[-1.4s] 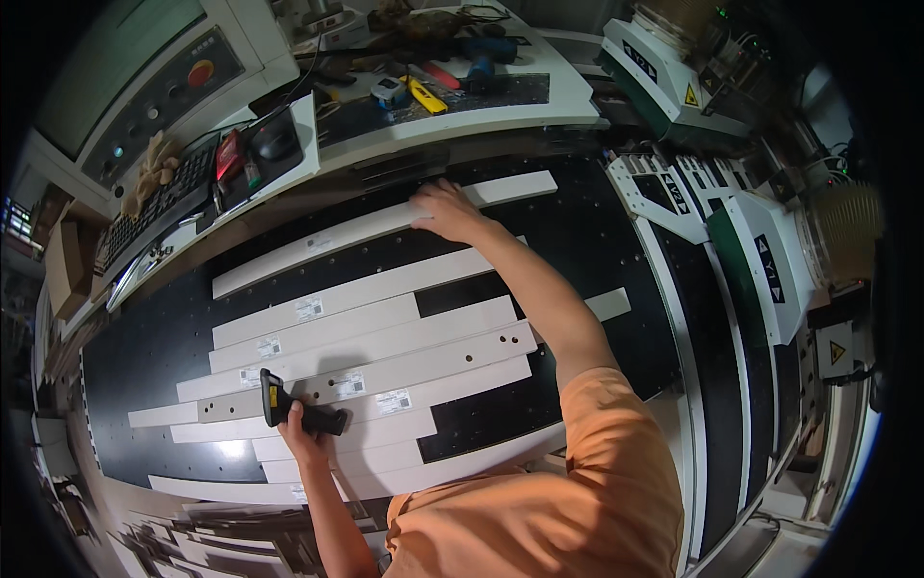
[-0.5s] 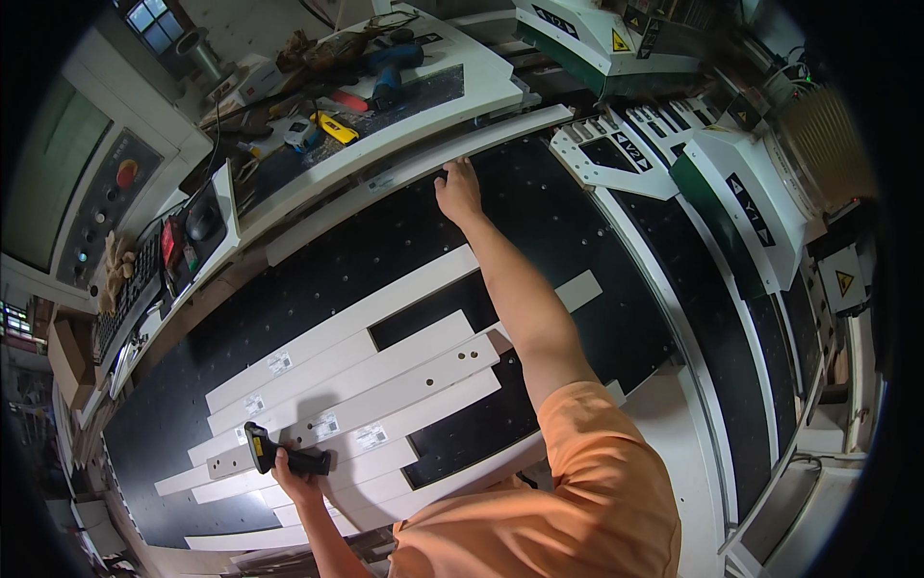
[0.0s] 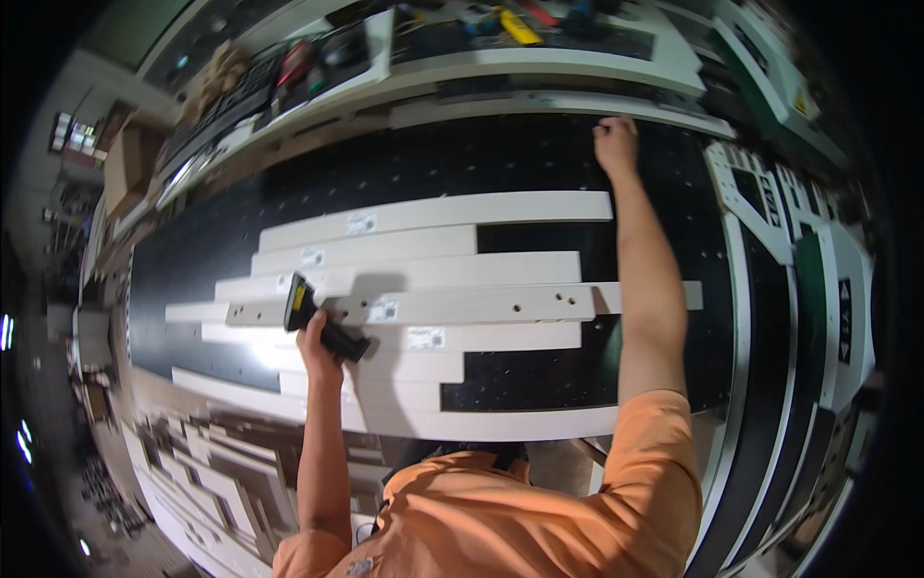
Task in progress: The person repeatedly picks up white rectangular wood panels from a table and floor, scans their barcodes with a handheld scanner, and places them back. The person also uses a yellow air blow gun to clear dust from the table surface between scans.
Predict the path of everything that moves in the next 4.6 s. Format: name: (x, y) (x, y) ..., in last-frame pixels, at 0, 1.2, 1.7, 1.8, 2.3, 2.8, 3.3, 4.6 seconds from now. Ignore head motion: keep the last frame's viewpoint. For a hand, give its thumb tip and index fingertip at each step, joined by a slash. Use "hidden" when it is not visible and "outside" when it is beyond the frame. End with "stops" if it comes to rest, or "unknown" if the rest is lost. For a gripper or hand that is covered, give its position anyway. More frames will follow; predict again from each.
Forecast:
black handheld barcode scanner: (312, 316) outside outside outside outside outside outside outside
white wood strip with drilled holes: (409, 306) outside outside outside outside outside outside outside
left hand: (315, 311)/(328, 315) outside outside outside outside outside outside outside
right hand: (598, 128)/(602, 127) outside outside outside outside outside outside outside

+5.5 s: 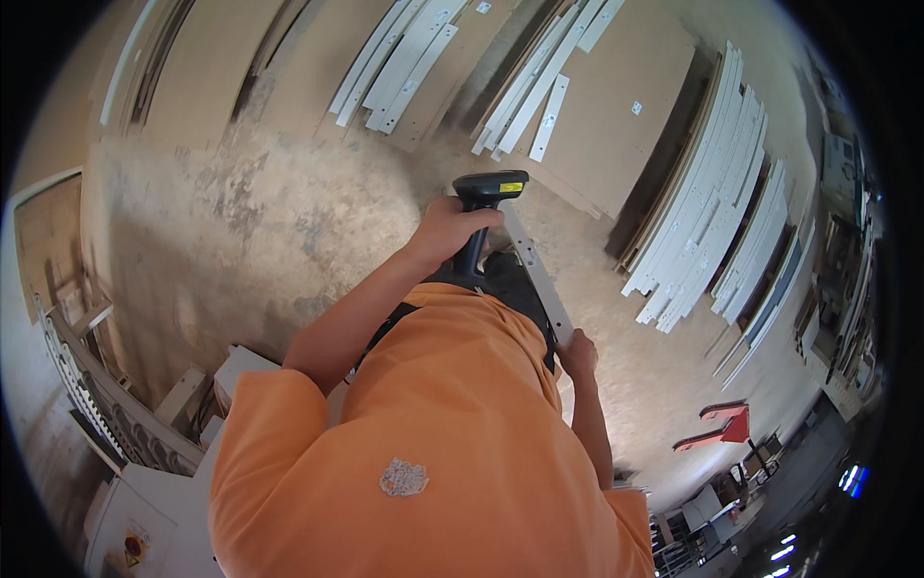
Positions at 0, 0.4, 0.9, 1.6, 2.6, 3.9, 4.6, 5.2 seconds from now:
black handheld barcode scanner: (482, 207) (478, 214) (458, 174) (439, 164) (406, 246) (538, 528) (542, 550) (539, 571)
white wood strip with drilled holes: (537, 272) (520, 170) (501, 48) outside outside hidden hidden hidden
left hand: (499, 215)/(492, 224) (496, 219)/(488, 227) (476, 171)/(472, 192) (454, 165)/(452, 181) (416, 254)/(410, 263) (534, 533)/(531, 527) (539, 553)/(537, 548) (536, 574)/(535, 570)
right hand: (556, 344)/(573, 340) (551, 271)/(570, 264) (525, 173)/(541, 165) (483, 94)/(505, 103) (488, 240)/(500, 240) (455, 441)/(447, 439) (454, 474)/(457, 469) (522, 555)/(519, 553)

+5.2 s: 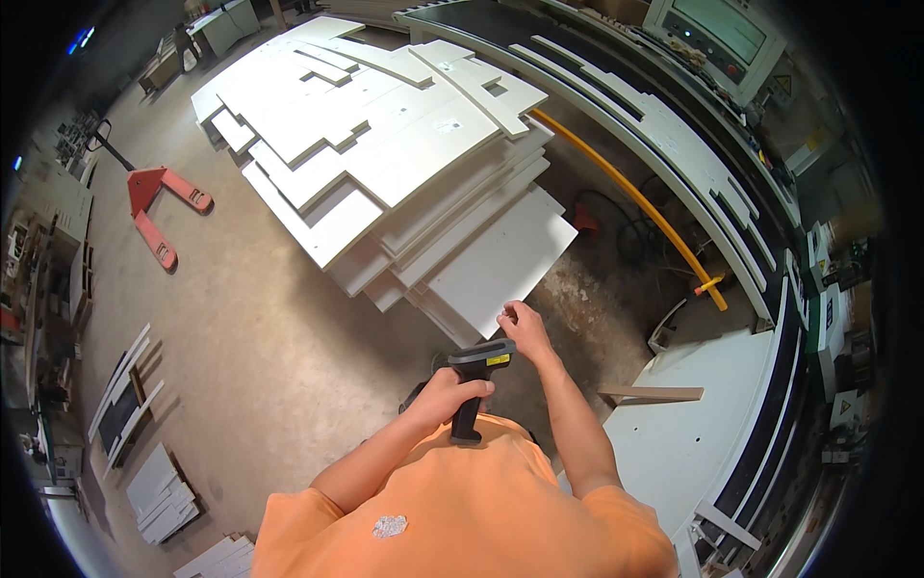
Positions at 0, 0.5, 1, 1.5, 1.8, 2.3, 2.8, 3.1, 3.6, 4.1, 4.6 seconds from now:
black handheld barcode scanner: (476, 376) (504, 234) (469, 235) (498, 214) (511, 217) (514, 174) (601, 173) (622, 163) (611, 144) (609, 148) (616, 147)
long white labelled wood strip: (462, 85) (462, 85) (379, 60) (387, 65) (447, 92) (537, 164) (620, 169) (637, 165) (631, 150) stops
shorter white labelled wood strip: (484, 79) (484, 79) (404, 56) (411, 65) (492, 104) (597, 184) (666, 195) (678, 187) (669, 167) stops
left hand: (490, 384)/(486, 392) (520, 239)/(515, 240) (482, 227)/(478, 237) (516, 206)/(500, 217) (529, 215)/(523, 223) (522, 171)/(524, 179) (610, 176)/(604, 180) (627, 162)/(627, 172) (616, 145)/(618, 152) (613, 148)/(613, 156) (624, 147)/(619, 155)
right hand: (501, 317)/(507, 309) (491, 123)/(495, 103) (416, 83)/(424, 79) (416, 110)/(430, 87) (516, 173)/(524, 136) (627, 273)/(628, 225) (682, 271)/(685, 234) (690, 255)/(693, 221) (685, 223)/(686, 196) stops

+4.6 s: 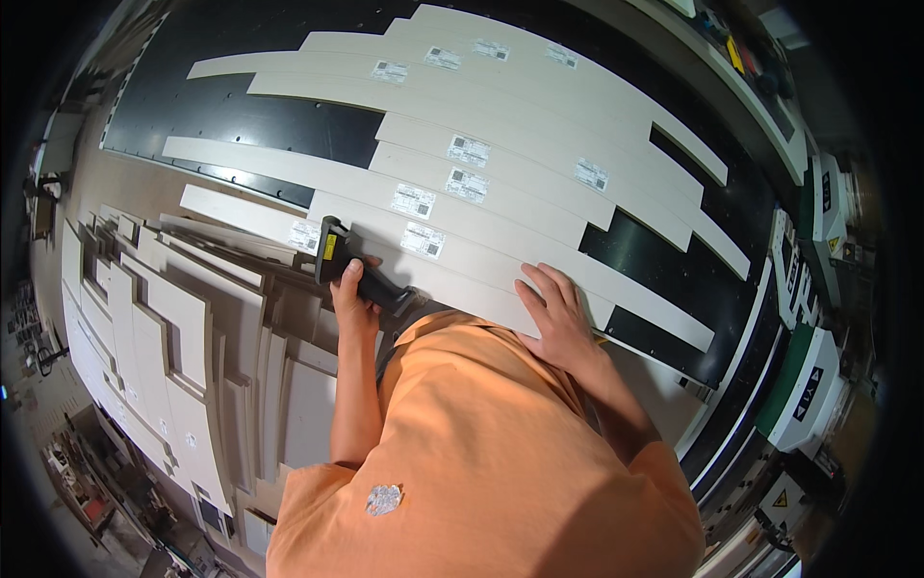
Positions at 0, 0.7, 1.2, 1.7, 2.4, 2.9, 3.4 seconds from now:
black handheld barcode scanner: (346, 262) (359, 233) (362, 219) (362, 218) (368, 259) (371, 254) (282, 268)
long white labelled wood strip: (372, 260) (391, 239) (387, 229) stops
shorter white labelled wood strip: (462, 256) (474, 237) (475, 229) stops
narrow white labelled wood strip: (592, 68) (592, 68) (591, 47) (579, 51) stops
left hand: (355, 261)/(364, 259) (372, 240)/(374, 251) (375, 221)/(373, 237) (374, 216)/(378, 235) (374, 292)/(356, 288) (378, 288)/(361, 282) (292, 295)/(278, 290)
right hand: (524, 329)/(522, 284) (522, 312)/(527, 266) (589, 51)/(603, 42) (574, 64)/(589, 44) (622, 161)/(641, 144) (630, 176)/(649, 160) (625, 178)/(643, 160)

